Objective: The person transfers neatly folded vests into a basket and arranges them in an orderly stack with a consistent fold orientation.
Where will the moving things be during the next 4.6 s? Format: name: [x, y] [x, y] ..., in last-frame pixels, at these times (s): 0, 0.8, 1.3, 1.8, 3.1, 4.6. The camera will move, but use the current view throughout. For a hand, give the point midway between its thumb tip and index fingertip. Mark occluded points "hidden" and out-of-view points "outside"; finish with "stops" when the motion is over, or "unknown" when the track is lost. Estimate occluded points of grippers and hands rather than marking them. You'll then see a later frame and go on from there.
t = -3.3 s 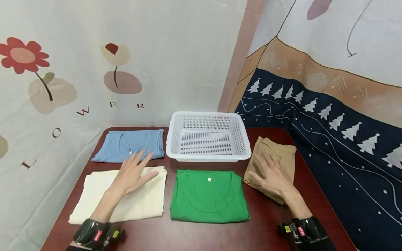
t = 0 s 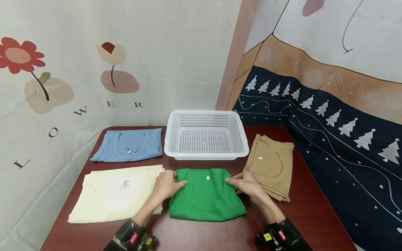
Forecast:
green folded vest: [207, 195] [208, 195] [208, 195] [210, 193] [211, 176] [207, 138]
left hand: [181, 184] [181, 185] [183, 184] [181, 185] [177, 168] [176, 129]
right hand: [230, 182] [225, 186] [229, 185] [233, 183] [237, 164] [234, 128]

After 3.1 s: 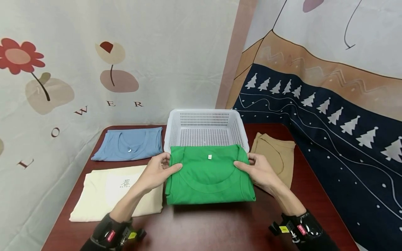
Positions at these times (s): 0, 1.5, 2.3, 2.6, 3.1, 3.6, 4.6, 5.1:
green folded vest: [210, 175] [206, 137] [206, 127] [205, 128] [206, 130] [205, 135] [204, 139] [204, 140]
left hand: [176, 167] [175, 128] [181, 118] [181, 118] [181, 122] [182, 125] [182, 131] [183, 134]
right hand: [237, 163] [234, 127] [231, 118] [230, 120] [231, 122] [229, 126] [229, 131] [229, 133]

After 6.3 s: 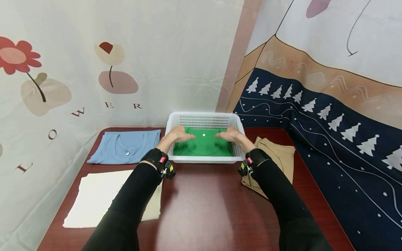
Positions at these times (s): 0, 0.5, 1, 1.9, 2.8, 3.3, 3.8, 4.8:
left hand: [190, 135] [190, 132] [194, 126] [191, 126] [182, 136] [175, 143] [168, 151] [137, 168]
right hand: [221, 136] [219, 133] [219, 124] [218, 127] [218, 137] [215, 142] [210, 148] [187, 171]

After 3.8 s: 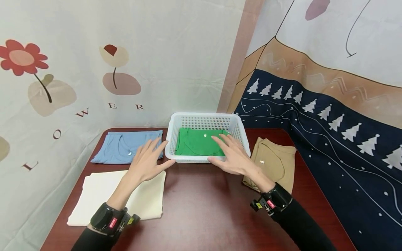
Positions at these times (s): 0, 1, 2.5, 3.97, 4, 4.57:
left hand: [170, 151] [139, 167] [92, 180] [85, 185] stops
right hand: [212, 148] [189, 170] [157, 185] [155, 185] [155, 185] [151, 185]

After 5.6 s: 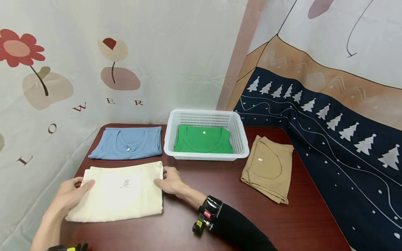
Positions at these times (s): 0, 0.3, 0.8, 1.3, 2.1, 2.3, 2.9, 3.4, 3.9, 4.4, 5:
cream folded vest: [119, 192] [126, 193] [139, 195] [156, 195] [180, 193] [185, 189] [196, 167] [201, 152] [204, 139] [206, 130] [207, 133]
right hand: [156, 180] [162, 181] [173, 182] [190, 182] [215, 179] [220, 175] [232, 156] [237, 142] [237, 130] [237, 121] [236, 124]

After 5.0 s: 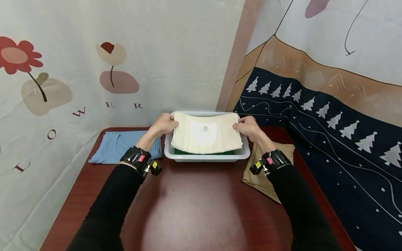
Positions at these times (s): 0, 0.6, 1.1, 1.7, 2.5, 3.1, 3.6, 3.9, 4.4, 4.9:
left hand: [178, 125] [179, 128] [181, 131] [183, 136] [187, 135] [187, 126] [189, 125] [190, 124] [188, 126] [192, 136]
right hand: [236, 125] [235, 131] [232, 133] [230, 136] [227, 135] [226, 127] [225, 126] [225, 124] [223, 128] [225, 135]

